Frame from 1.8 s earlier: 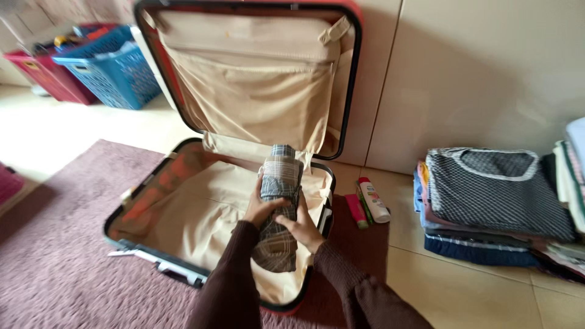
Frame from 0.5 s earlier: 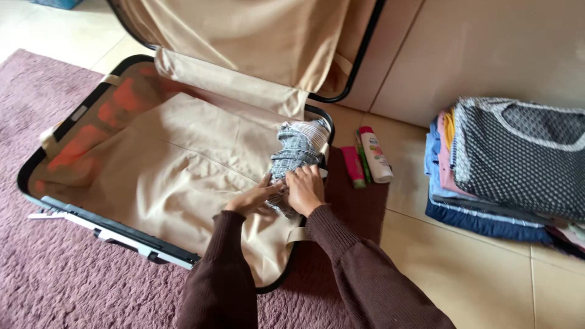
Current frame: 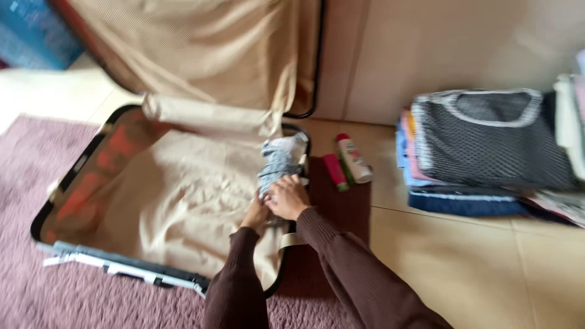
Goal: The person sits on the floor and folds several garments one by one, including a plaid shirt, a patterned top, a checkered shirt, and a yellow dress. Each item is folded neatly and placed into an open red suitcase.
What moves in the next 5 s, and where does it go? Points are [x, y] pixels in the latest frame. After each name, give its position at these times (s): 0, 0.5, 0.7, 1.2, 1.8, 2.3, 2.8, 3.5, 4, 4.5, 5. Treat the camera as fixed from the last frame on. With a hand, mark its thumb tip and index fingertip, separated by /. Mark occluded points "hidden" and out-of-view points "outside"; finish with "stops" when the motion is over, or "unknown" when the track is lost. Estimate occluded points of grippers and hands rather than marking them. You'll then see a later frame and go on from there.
black and white patterned top: [489, 139] [489, 139] [489, 139] [477, 129] [487, 151] [425, 258] [463, 282] [427, 286] [441, 302] [437, 298] [380, 285]
left hand: [272, 195]/[258, 187] [359, 185]/[339, 166] [427, 188]/[436, 151] [434, 170]/[441, 145] [467, 187]/[471, 186] [410, 261]/[405, 252] [445, 291]/[441, 270] [418, 317]/[394, 293] [435, 290]/[409, 278] [437, 288]/[404, 267] [310, 279]/[301, 265]
right hand: [270, 200]/[273, 194] [436, 175]/[438, 145] [465, 179]/[476, 136] [495, 170]/[476, 140] [515, 189]/[493, 170] [493, 294]/[494, 266] [536, 310]/[481, 289] [461, 323]/[499, 315] [442, 302]/[454, 288] [430, 306]/[426, 292] [445, 291]/[476, 289]

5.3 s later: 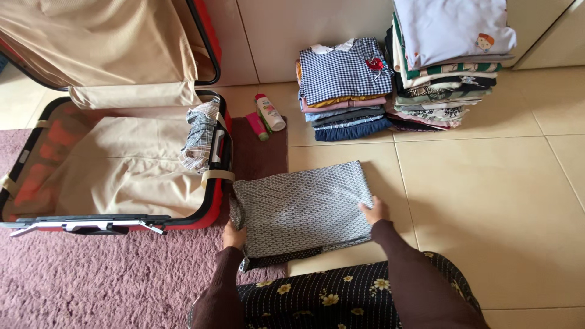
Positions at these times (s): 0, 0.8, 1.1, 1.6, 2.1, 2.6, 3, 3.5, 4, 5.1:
black and white patterned top: [303, 213] [333, 210] [331, 208] [329, 208] [329, 207] [376, 207] [365, 209] [368, 203] [378, 202] [383, 201]
left hand: [247, 225]/[238, 213] [264, 213]/[267, 209] [266, 217]/[269, 211] [265, 228]/[260, 207] [264, 224]/[261, 203] [265, 205]/[264, 208] [246, 200]/[235, 190] [341, 220]/[330, 193] [396, 211]/[381, 185] [396, 211]/[378, 182]
right hand: [358, 203]/[372, 195] [276, 236]/[283, 211] [273, 238]/[280, 208] [293, 215]/[298, 202] [322, 178]/[315, 180] [513, 158]/[501, 151] [505, 194]/[514, 184] [518, 199]/[522, 194] [497, 212]/[510, 217] [489, 185]/[539, 193]

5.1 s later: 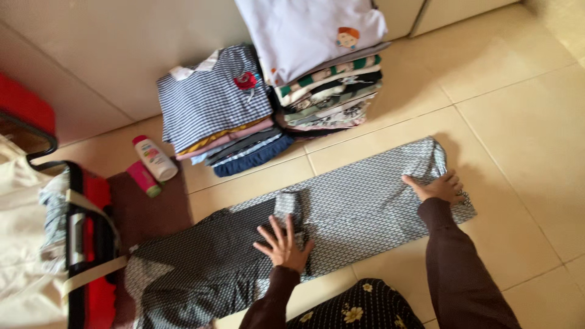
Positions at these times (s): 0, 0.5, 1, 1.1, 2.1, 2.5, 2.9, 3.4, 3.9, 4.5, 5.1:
black and white patterned top: [302, 228] [317, 227] [266, 242] [254, 239] [222, 239] [219, 242] [230, 249] [227, 249] [227, 252] [227, 262] [225, 259]
left hand: [314, 240]/[288, 215] [341, 225]/[329, 196] [262, 227]/[278, 213] [207, 230]/[236, 220] [209, 251]/[195, 216] [253, 287]/[241, 262] [263, 324]/[259, 298] [263, 311]/[264, 308] [259, 306]/[259, 313] [269, 316]/[255, 296] [269, 306]/[257, 293]
right hand: [403, 180]/[449, 176] [429, 181]/[448, 180] [316, 187]/[328, 185] [252, 215]/[263, 206] [275, 276]/[273, 262] [289, 283]/[275, 281] [292, 277]/[290, 277] [299, 283]/[292, 278] [291, 289]/[280, 286] [279, 288]/[275, 284] [282, 292]/[261, 289]

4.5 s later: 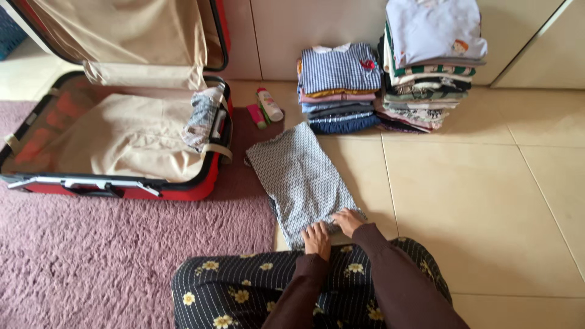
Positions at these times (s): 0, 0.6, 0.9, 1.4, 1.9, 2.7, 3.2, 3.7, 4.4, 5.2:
left hand: [323, 236]/[318, 216] [325, 231]/[316, 219] [320, 233]/[313, 219] [308, 232]/[308, 213] [308, 226]/[303, 212] [317, 226]/[300, 206] [303, 226]/[297, 205] [296, 221]/[303, 205] [300, 229]/[300, 202] [302, 215]/[297, 204]
right hand: [336, 221]/[332, 219] [338, 224]/[324, 214] [341, 223]/[328, 212] [323, 219]/[329, 216] [326, 227]/[318, 208] [316, 227]/[317, 208] [321, 218]/[316, 205] [322, 226]/[322, 217] [325, 216]/[315, 198] [317, 230]/[315, 199]

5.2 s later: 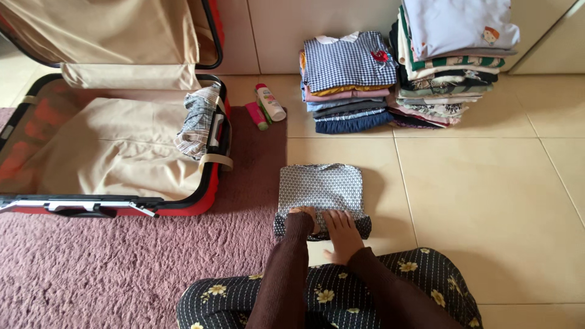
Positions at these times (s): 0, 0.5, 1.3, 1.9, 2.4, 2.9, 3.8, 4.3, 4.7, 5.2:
black and white patterned top: [321, 203] [324, 201] [328, 213] [324, 215] [321, 217] [326, 217] [325, 218] [325, 218] [318, 218] [278, 210]
left hand: [312, 229]/[305, 215] [317, 230]/[315, 212] [316, 238]/[316, 213] [313, 220]/[311, 205] [308, 234]/[309, 208] [307, 238]/[310, 201] [306, 231]/[310, 201] [303, 233]/[310, 196] [320, 219]/[302, 218] [289, 198]/[263, 197]
right hand: [329, 246]/[327, 213] [336, 222]/[333, 207] [337, 231]/[333, 210] [335, 229]/[330, 211] [339, 232]/[321, 192] [334, 237]/[323, 205] [335, 226]/[324, 200] [327, 235]/[325, 198] [318, 227]/[328, 196] [283, 216]/[292, 188]

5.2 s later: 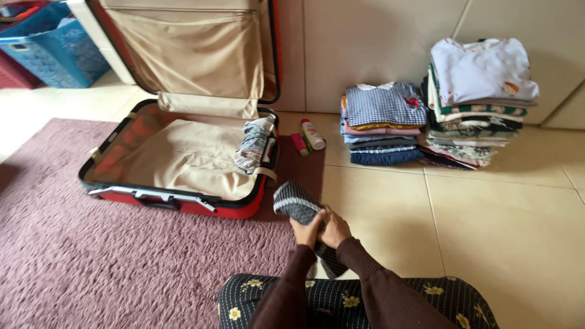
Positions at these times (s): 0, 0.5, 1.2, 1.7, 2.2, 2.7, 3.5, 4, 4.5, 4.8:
black and white patterned top: [311, 225] [262, 215] [225, 136] [222, 116] [229, 129] [235, 130] [237, 133] [237, 132] [233, 139] [238, 140]
left hand: [322, 214]/[298, 212] [272, 208]/[251, 185] [236, 174]/[211, 152] [228, 152]/[211, 135] [238, 161]/[229, 147] [242, 159]/[225, 147] [253, 166]/[230, 151] [251, 167]/[229, 153] [248, 163]/[240, 153] [283, 154]/[280, 147]
right hand: [315, 230]/[325, 206] [279, 188]/[274, 186] [234, 124]/[240, 125] [227, 109]/[236, 115] [236, 121]/[243, 106] [234, 136]/[239, 132] [228, 141]/[237, 125] [233, 146]/[240, 129] [257, 168]/[258, 162] [319, 155]/[312, 144]

